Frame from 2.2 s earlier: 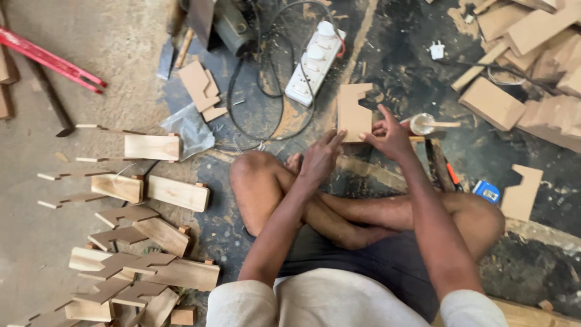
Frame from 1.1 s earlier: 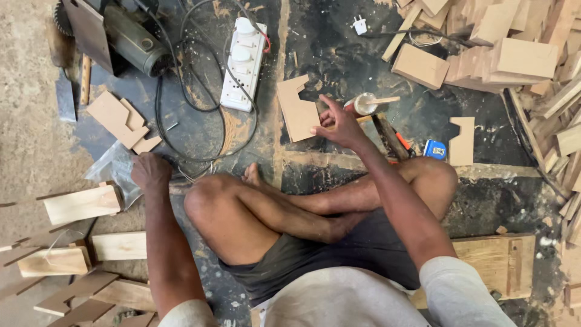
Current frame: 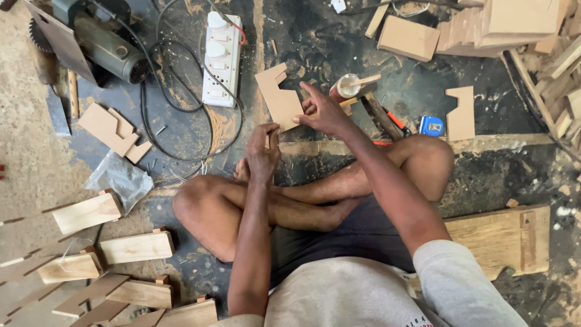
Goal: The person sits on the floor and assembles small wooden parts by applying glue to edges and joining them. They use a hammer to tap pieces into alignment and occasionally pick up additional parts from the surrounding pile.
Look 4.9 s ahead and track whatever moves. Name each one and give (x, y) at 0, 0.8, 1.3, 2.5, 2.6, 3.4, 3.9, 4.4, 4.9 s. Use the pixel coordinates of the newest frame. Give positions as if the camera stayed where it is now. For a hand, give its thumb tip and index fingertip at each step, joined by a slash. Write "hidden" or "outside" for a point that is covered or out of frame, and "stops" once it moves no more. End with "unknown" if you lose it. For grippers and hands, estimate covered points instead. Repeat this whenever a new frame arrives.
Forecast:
wooden-handled hammer: (381, 116) (381, 116) (381, 116) (375, 112) (373, 110) (399, 90) (402, 108) (311, 135) (312, 132)
left hand: (276, 131)/(275, 128) (274, 131)/(276, 129) (276, 130)/(275, 126) (280, 130)/(283, 130) (279, 131)/(283, 128) (286, 125)/(281, 117) stops
right hand: (295, 121)/(303, 81) (291, 122)/(299, 83) (290, 122)/(298, 83) (372, 126)/(389, 98) (374, 121)/(387, 95) (390, 98)/(418, 74) (392, 133)/(409, 105) (327, 153)/(326, 126) (325, 152)/(326, 127)

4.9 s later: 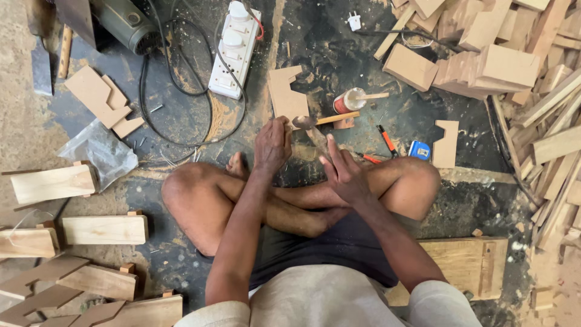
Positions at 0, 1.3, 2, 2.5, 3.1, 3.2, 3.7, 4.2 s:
wooden-handled hammer: (316, 137) (316, 139) (310, 98) stops
left hand: (287, 128)/(285, 122) (288, 131)/(285, 124) (288, 131)/(284, 122) (283, 132)/(285, 124) (283, 132)/(283, 124) (282, 133)/(283, 124) (278, 136)/(281, 123) (281, 131)/(283, 124)
right hand: (321, 160)/(328, 136) (320, 161)/(327, 136) (298, 120)/(315, 104) (297, 121)/(313, 103) (299, 120)/(309, 105) stops

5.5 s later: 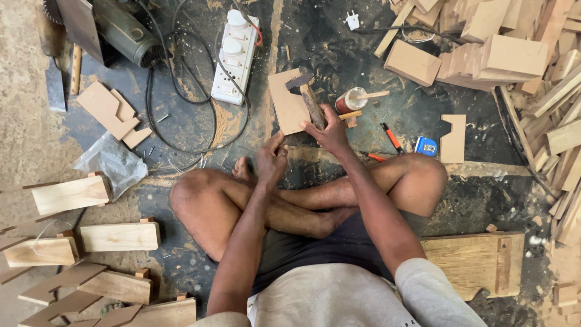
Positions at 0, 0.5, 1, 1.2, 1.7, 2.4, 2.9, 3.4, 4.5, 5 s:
wooden-handled hammer: (310, 102) (309, 102) (310, 101) (310, 102) (309, 102) (310, 102) (310, 102) (309, 103) (311, 105) (329, 124)
left hand: (285, 146)/(281, 132) (286, 146)/(282, 134) (286, 141)/(278, 123) (289, 134)/(289, 125) (284, 135)/(287, 126) (281, 137)/(285, 124) (279, 140)/(285, 124) (283, 138)/(283, 119) (294, 123)/(287, 117) (295, 122)/(287, 115)
right hand: (301, 123)/(312, 107) (301, 123)/(312, 107) (301, 122)/(312, 107) (302, 123)/(314, 107) (302, 123)/(313, 107) (302, 122)/(312, 110) (301, 122)/(312, 107) (301, 122)/(313, 106) (303, 124)/(315, 109) (327, 144)/(341, 120)

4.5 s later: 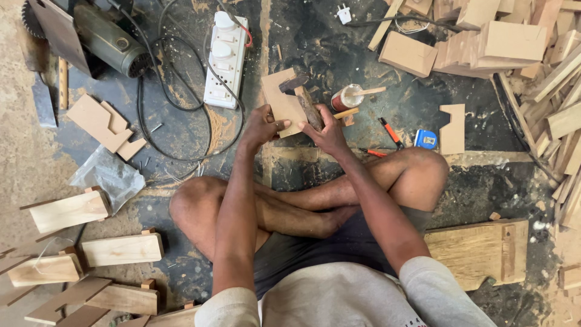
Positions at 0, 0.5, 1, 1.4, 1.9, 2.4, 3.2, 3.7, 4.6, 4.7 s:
wooden-handled hammer: (306, 104) (325, 123) (322, 143) (327, 150) (307, 144) (326, 147) (304, 144) (303, 143) (338, 120) (334, 120)
left hand: (289, 123)/(282, 117) (291, 122)/(282, 116) (288, 122)/(281, 116) (289, 122)/(283, 114) (290, 121)/(283, 113) (291, 120)/(286, 110) (292, 119)/(286, 112) (290, 119)/(283, 113) (266, 132)/(273, 108) (271, 135)/(274, 108)
right hand: (299, 124)/(310, 108) (324, 143)/(337, 118) (320, 162)/(331, 138) (321, 162)/(333, 141) (316, 163)/(317, 136) (321, 162)/(329, 141) (315, 162)/(313, 139) (317, 165)/(313, 141) (330, 135)/(347, 110) (325, 130)/(341, 105)

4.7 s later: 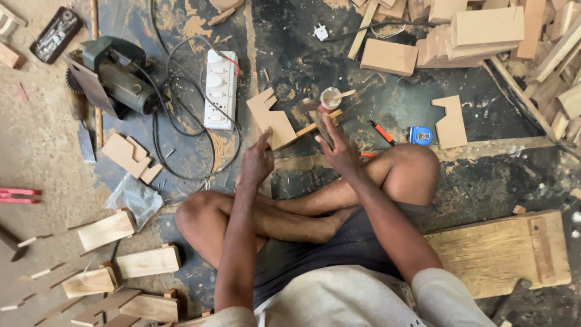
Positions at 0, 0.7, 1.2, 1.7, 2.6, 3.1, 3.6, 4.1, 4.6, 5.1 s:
wooden-handled hammer: (323, 128) (305, 120) (307, 123) (318, 117) (322, 113) (323, 123) (316, 124) (307, 122) stops
left hand: (270, 149)/(269, 125) (285, 148)/(271, 111) (280, 156)/(263, 115) (167, 190)/(170, 194) (170, 176)/(162, 176) (152, 180)/(151, 171) (268, 146)/(267, 142) (282, 144)/(279, 136) stops
right hand: (317, 138)/(326, 113) (308, 135)/(311, 110) (309, 135)/(312, 112) (318, 129)/(320, 106) (323, 128)/(325, 103) (320, 131)/(321, 107) (314, 133)/(315, 109) (312, 136)/(313, 115) stops

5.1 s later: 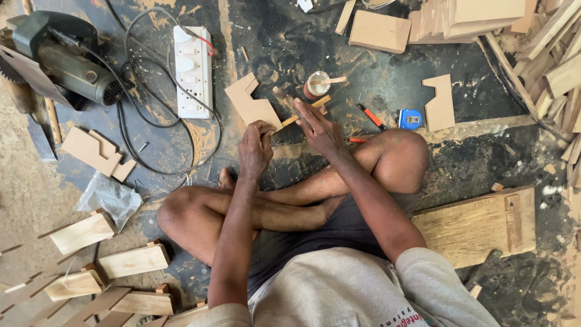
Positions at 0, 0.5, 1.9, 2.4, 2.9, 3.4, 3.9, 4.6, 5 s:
wooden-handled hammer: (292, 108) (300, 111) (303, 131) (305, 134) (297, 133) (297, 134) (292, 105) (287, 103) (285, 99)
left hand: (267, 130)/(265, 126) (273, 132)/(268, 129) (275, 127)/(269, 121) (275, 125)/(270, 121) (275, 126)/(270, 121) (275, 126)/(269, 121) (261, 121)/(236, 112) (274, 115)/(264, 113) (271, 115)/(264, 112)
right hand: (296, 122)/(298, 100) (303, 127)/(306, 104) (314, 151)/(310, 128) (312, 150)/(309, 129) (311, 152)/(305, 129) (309, 149)/(309, 123) (283, 129)/(295, 90) (289, 124)/(291, 90) (289, 122)/(290, 87)

